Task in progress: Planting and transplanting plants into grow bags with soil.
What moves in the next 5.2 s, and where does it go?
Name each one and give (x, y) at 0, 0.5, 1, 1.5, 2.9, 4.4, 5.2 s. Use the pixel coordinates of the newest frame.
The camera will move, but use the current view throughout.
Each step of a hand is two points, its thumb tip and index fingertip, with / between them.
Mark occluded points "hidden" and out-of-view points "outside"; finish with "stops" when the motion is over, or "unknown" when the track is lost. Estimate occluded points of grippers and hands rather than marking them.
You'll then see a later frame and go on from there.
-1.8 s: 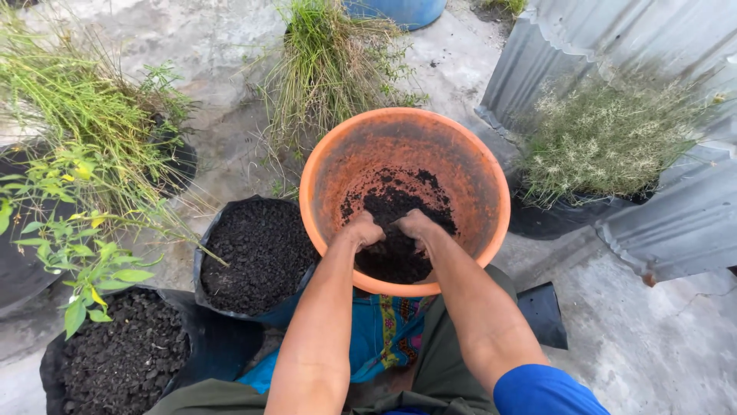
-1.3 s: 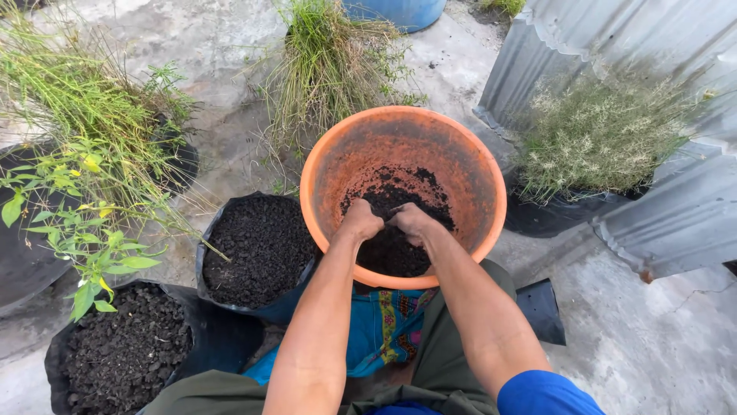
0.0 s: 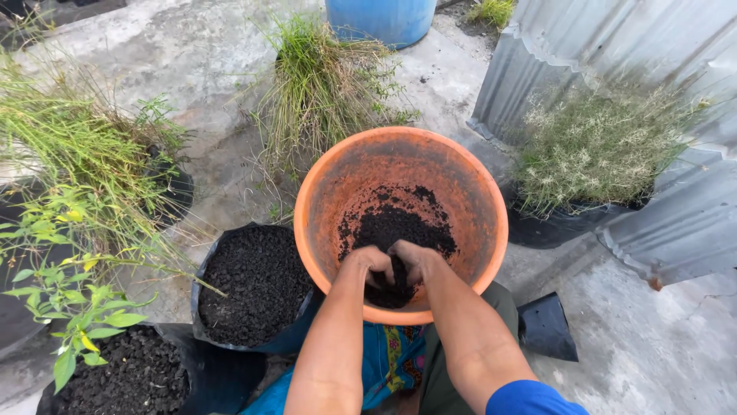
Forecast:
dark potting soil: (394, 256) (385, 251) (387, 247) (391, 243) (379, 242) (384, 255) (381, 237)
left hand: (391, 281)/(386, 273) (375, 246)/(365, 248) (381, 248)/(376, 245) (379, 237)/(378, 235) (373, 245)/(366, 239) (369, 253)/(364, 252) (379, 258)/(373, 247)
right hand: (387, 252)/(382, 264) (383, 231)/(383, 242) (389, 235)/(390, 237) (387, 227)/(388, 227) (373, 228)/(380, 229) (393, 238)/(393, 239) (373, 230)/(366, 239)

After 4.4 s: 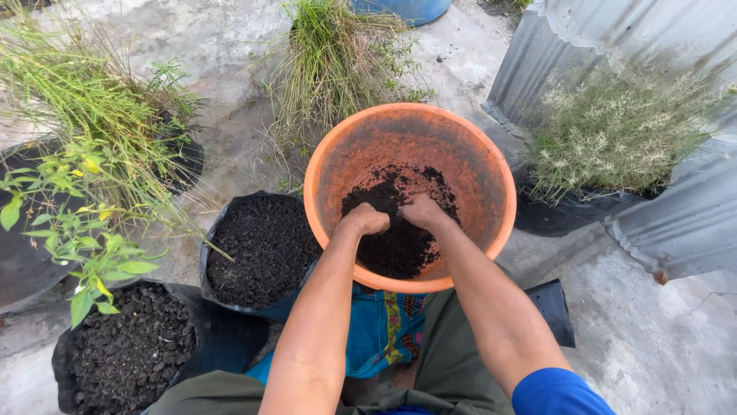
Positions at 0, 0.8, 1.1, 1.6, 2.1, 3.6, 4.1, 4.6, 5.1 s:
dark potting soil: (394, 231) (392, 213) (387, 205) (393, 204) (402, 224) (403, 221) (396, 226) stops
left hand: (380, 227)/(374, 227) (389, 233)/(383, 223) (378, 204)/(369, 200) (390, 212)/(381, 204) (398, 235)/(398, 232) (395, 253)/(359, 209) (382, 226)/(376, 216) (386, 219)/(381, 212) (397, 248)/(372, 230)
right hand: (404, 215)/(404, 216) (385, 205)/(377, 215) (386, 195)/(391, 203) (392, 200)/(388, 200) (396, 226)/(390, 224) (382, 204)/(409, 191) (392, 217)/(390, 210) (395, 208)/(389, 209) (404, 217)/(404, 210)

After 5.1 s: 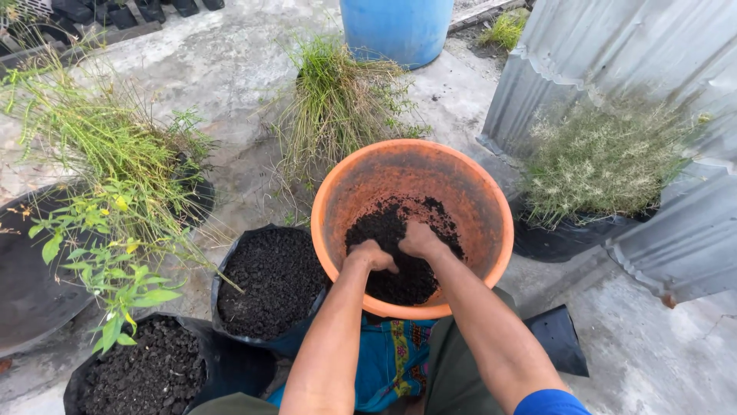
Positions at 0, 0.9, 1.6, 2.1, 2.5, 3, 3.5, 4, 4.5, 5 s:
dark potting soil: (398, 254) (395, 251) (397, 240) (398, 235) (409, 253) (396, 246) (392, 241) (398, 245) (402, 249) (397, 239)
left hand: (396, 272)/(372, 256) (390, 261)/(388, 250) (391, 236)/(380, 241) (391, 233)/(397, 210) (404, 272)/(370, 237) (393, 253)/(372, 232) (381, 231)/(375, 232) (387, 240)/(382, 244) (382, 243)/(373, 240) (395, 263)/(390, 259)
right hand: (403, 244)/(402, 237) (386, 247)/(384, 246) (398, 234)/(398, 236) (400, 230)/(395, 218) (398, 221)/(415, 202) (372, 221)/(370, 230) (379, 212)/(376, 216) (395, 224)/(393, 226) (421, 235)/(425, 236) (388, 234)/(385, 248)

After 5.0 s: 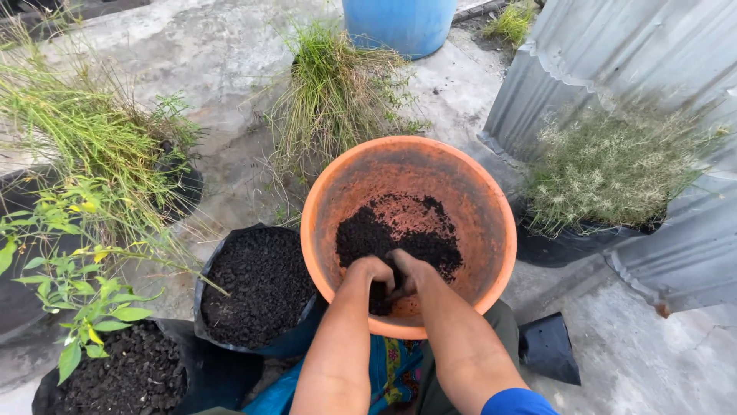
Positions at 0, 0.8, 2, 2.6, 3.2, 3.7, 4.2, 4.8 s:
dark potting soil: (393, 263) (389, 269) (386, 267) (376, 264) (382, 268) (380, 264) (393, 270) (389, 270)
left hand: (390, 291)/(383, 284) (380, 265)/(376, 264) (370, 260)/(371, 241) (373, 246)/(378, 249) (381, 254)/(373, 254) (372, 272)/(366, 266) (378, 282)/(353, 258) (384, 283)/(379, 280)
right hand: (383, 256)/(379, 271) (387, 253)/(386, 254) (391, 253)/(376, 235) (362, 230)/(354, 243) (367, 234)/(367, 239) (382, 255)/(379, 249) (402, 267)/(412, 270) (383, 274)/(384, 272)

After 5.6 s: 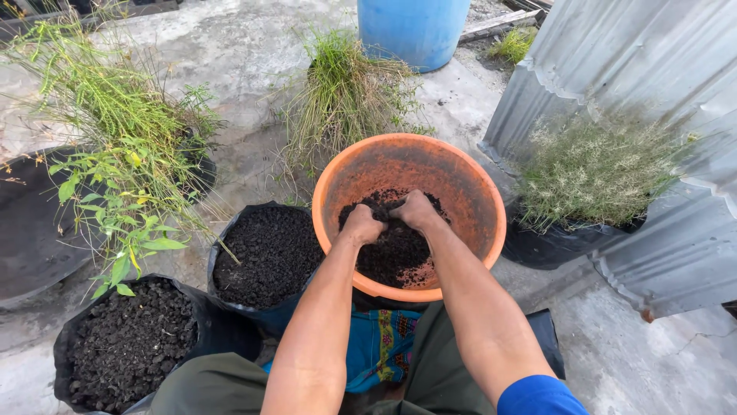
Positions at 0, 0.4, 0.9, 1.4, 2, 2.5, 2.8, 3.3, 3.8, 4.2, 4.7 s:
dark potting soil: (389, 231) (387, 234) (389, 241) (385, 234) (383, 221) (378, 219) (383, 221) (385, 227) (388, 229) (384, 241) (386, 222)
left hand: (384, 229)/(374, 227) (373, 228)/(372, 230) (370, 227)/(363, 221) (381, 256)/(372, 247) (372, 217)/(369, 220) (368, 217)/(364, 213) (375, 240)/(359, 208) (371, 224)/(357, 201) (383, 238)/(376, 227) (374, 261)/(375, 233) (377, 233)/(379, 214)
right hand: (392, 217)/(393, 215) (390, 224)/(378, 217) (401, 228)/(400, 224) (385, 232)/(393, 238) (382, 206)/(379, 206) (386, 211)/(376, 206) (363, 209)/(379, 195) (372, 210)/(388, 216) (386, 217)/(397, 220) (395, 245)/(396, 244) (391, 213)/(393, 214)

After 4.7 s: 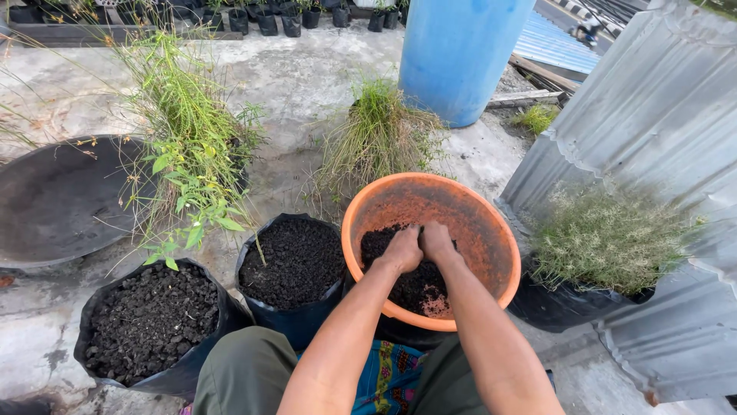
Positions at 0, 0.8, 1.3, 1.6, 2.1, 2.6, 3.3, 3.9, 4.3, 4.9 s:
dark potting soil: (420, 242) (322, 201) (293, 235) (305, 237) (302, 225) (310, 226) (310, 242) (307, 266) (307, 266) (317, 266)
left hand: (414, 249)/(417, 233) (315, 209)/(317, 200) (289, 246)/(283, 226) (301, 249)/(292, 225) (301, 234)/(300, 227) (302, 233)/(304, 227) (305, 255)/(298, 250) (301, 279)/(297, 272) (300, 280)/(300, 275) (320, 279)/(313, 270)
right hand: (423, 236)/(425, 237) (320, 196)/(326, 199) (296, 231)/(300, 230) (304, 235)/(309, 234) (306, 230)/(307, 230) (316, 224)/(315, 222) (312, 247)/(308, 245) (316, 267)/(308, 264) (319, 268)/(305, 265) (326, 258)/(322, 255)

